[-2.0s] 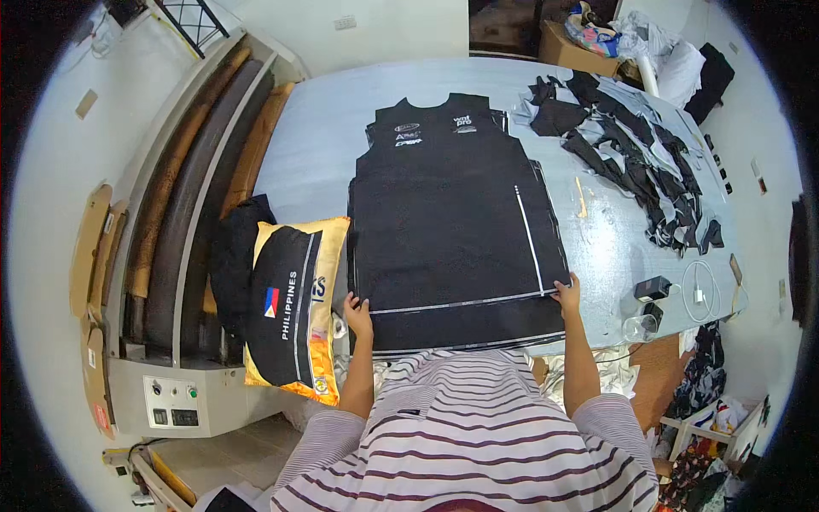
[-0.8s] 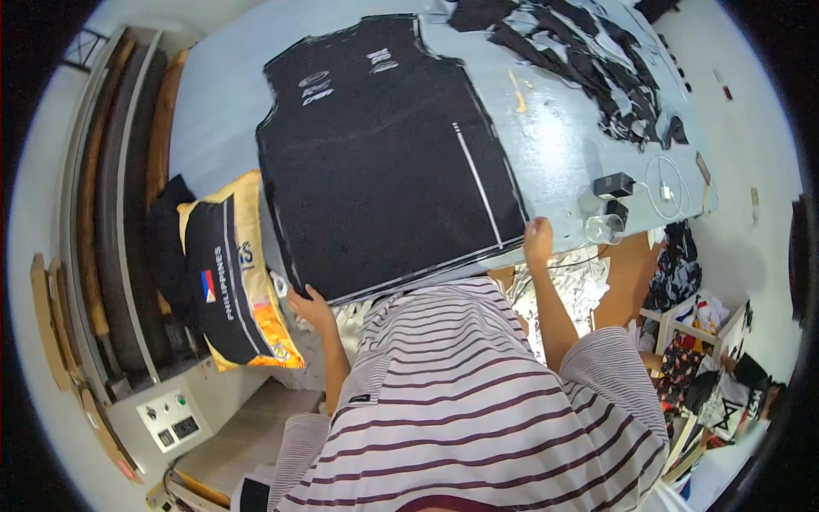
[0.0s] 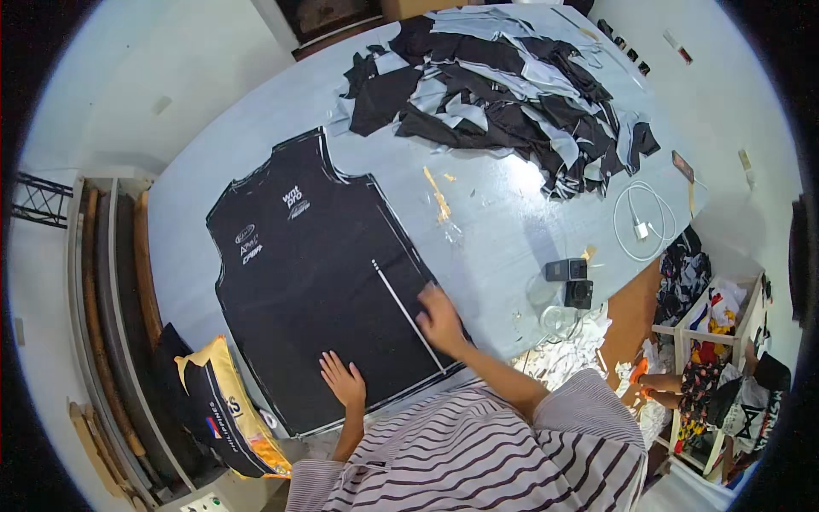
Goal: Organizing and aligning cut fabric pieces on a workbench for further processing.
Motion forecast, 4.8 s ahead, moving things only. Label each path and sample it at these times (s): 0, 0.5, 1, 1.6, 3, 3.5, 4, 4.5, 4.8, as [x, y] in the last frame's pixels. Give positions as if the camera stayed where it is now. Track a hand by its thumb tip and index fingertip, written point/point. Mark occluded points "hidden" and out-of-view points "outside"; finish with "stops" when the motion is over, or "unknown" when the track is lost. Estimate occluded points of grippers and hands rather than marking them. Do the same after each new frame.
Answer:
black printed shirt panel: [505, 128] [512, 130] [516, 113] [610, 70] [148, 367] [290, 382] [337, 343] [347, 324] [350, 325]
left hand: [350, 364]/[330, 353] [349, 357]/[331, 353] [350, 348]/[331, 343] [623, 275]/[587, 159] unknown
right hand: [423, 315]/[425, 294] [484, 153]/[489, 142] [549, 85]/[549, 84] unknown

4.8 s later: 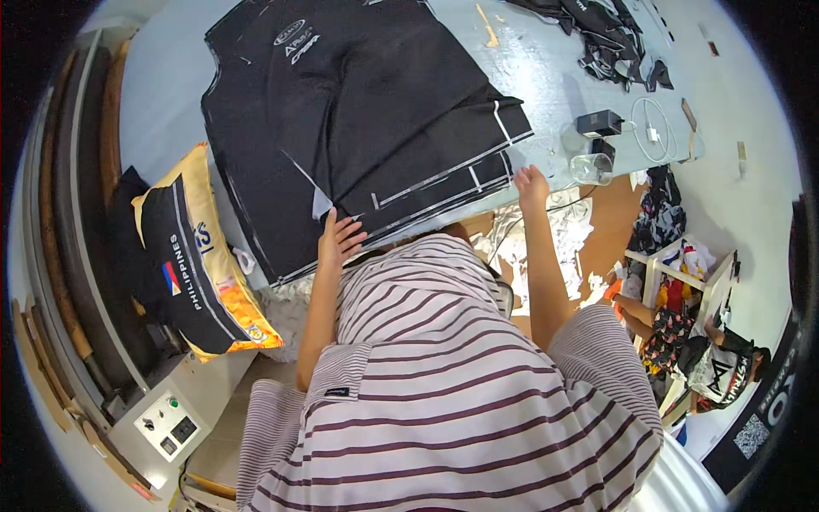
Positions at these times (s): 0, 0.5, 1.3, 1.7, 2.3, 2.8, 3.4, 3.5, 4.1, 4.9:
black printed shirt panel: [390, 102] [384, 99] [380, 92] [387, 93] [376, 85] outside outside outside [310, 31] [338, 97]
left hand: [329, 211]/[351, 220] [358, 214]/[363, 222] [380, 203]/[394, 209] [384, 189]/[393, 195] [306, 232]/[320, 233] [107, 42]/[116, 46] unknown
right hand: [533, 167]/[528, 165] [513, 124]/[529, 132] [530, 122]/[530, 123] [528, 124]/[529, 124] [555, 117]/[551, 115] unknown

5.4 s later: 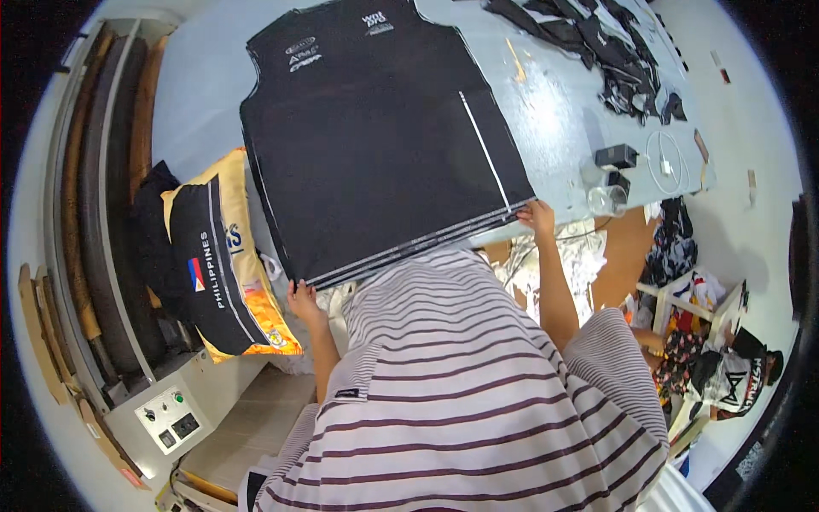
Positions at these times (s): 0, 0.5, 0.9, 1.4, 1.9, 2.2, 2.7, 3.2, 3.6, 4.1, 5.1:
black printed shirt panel: [377, 143] [386, 140] [375, 121] stops
black printed shirt panel: hidden hidden [552, 28] [547, 38] outside [684, 48] [556, 81] outside outside [299, 59] [561, 21]
left hand: [302, 282]/[292, 281] [305, 291]/[301, 286] [327, 230]/[317, 236] [363, 236]/[359, 235] [518, 52]/[509, 38] [608, 81]/[591, 59] unknown
right hand: [530, 201]/[529, 203] [537, 216]/[534, 218] [556, 148]/[556, 149] [533, 51]/[536, 53] unknown

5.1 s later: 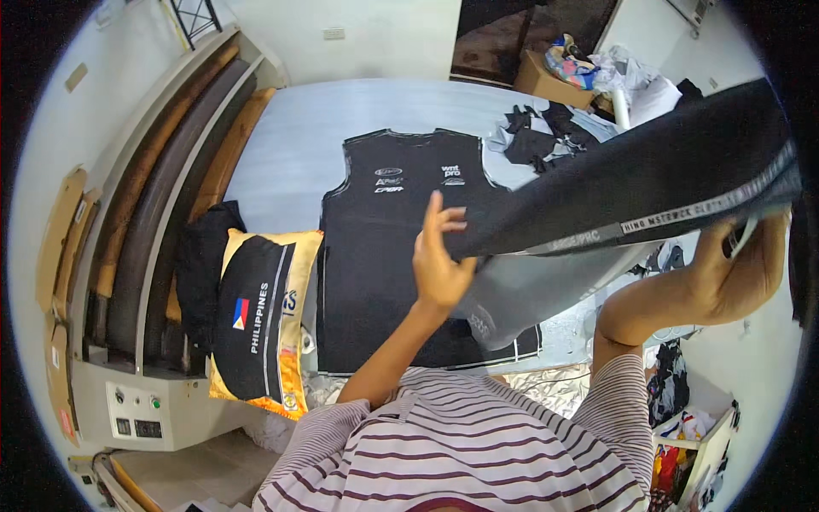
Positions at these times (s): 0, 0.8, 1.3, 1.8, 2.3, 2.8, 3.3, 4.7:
black printed shirt panel: [582, 224] [454, 205] [429, 77] [425, 176] [424, 229] [422, 267] [422, 278] [429, 224]
left hand: [477, 245]/[440, 201] [335, 105]/[335, 105] [213, 45]/[225, 43] [342, 247]/[342, 239] [338, 310]/[333, 302] [338, 356]/[314, 343] [337, 366]/[316, 353] [505, 308]/[477, 283]
right hand: [752, 206]/[761, 165] [562, 114]/[560, 109] [646, 48]/[643, 43] [541, 223]/[544, 214] [532, 290]/[530, 285] [537, 333]/[536, 330] [536, 344]/[536, 345] [584, 187]/[585, 184]

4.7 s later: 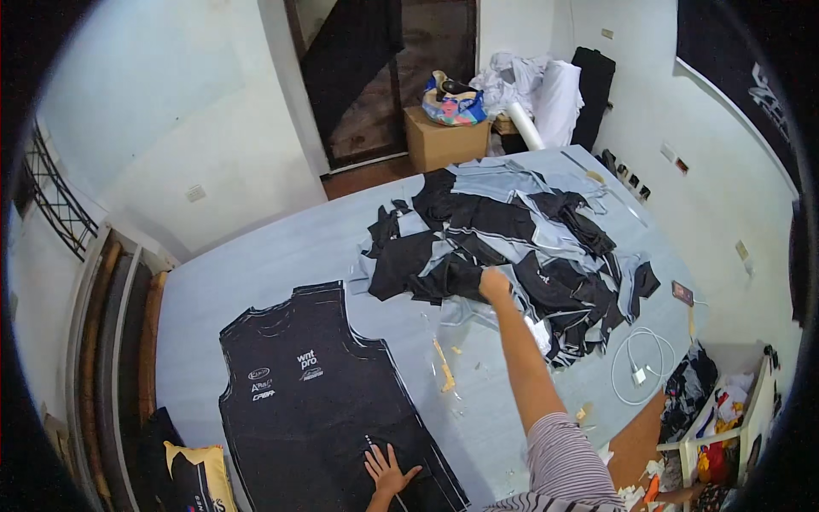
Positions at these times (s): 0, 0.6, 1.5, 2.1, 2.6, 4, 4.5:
black printed shirt panel: [461, 282] outside outside [363, 495] outside outside hidden
left hand: [422, 467]/[387, 445] [409, 431]/[396, 411] unknown
right hand: [485, 279]/[485, 275] outside [247, 503]/[242, 489] [396, 488]/[400, 482] outside/[297, 511] outside/[190, 509] [138, 509]/[142, 509]

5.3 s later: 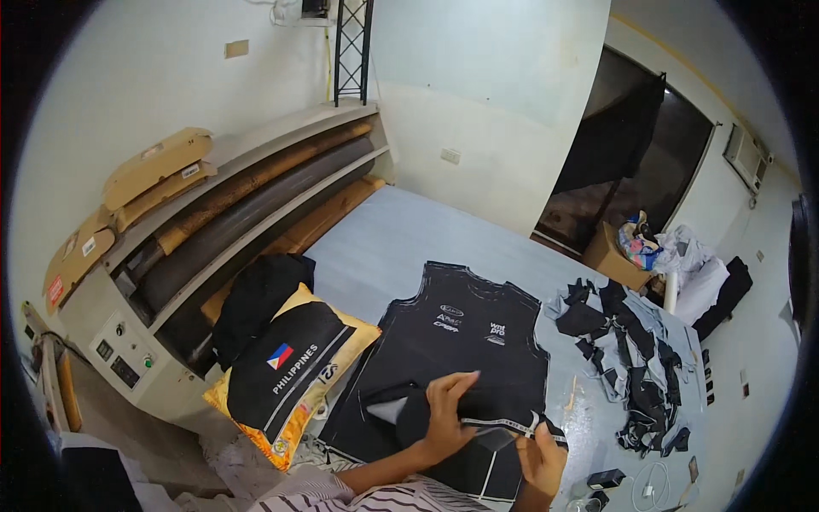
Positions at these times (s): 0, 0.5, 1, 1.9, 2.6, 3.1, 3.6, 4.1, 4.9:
black printed shirt panel: [454, 420] [482, 441] [442, 444] [466, 362] [537, 243] [483, 320] [464, 357] [453, 388] [459, 401]
left hand: [487, 406]/[463, 372] [437, 419]/[454, 405] [379, 484]/[393, 482] [412, 278]/[412, 278] [390, 199]/[397, 193] [386, 359]/[387, 354] [367, 408]/[361, 399] [345, 439]/[341, 425] [336, 444]/[337, 432]
right hand: [550, 422]/[542, 402] [624, 477]/[610, 479] [516, 499]/[512, 499] [573, 331]/[566, 331] [648, 306]/[647, 304] [549, 397]/[543, 402] [528, 453]/[525, 458] [516, 479]/[511, 485] [514, 496]/[510, 500]

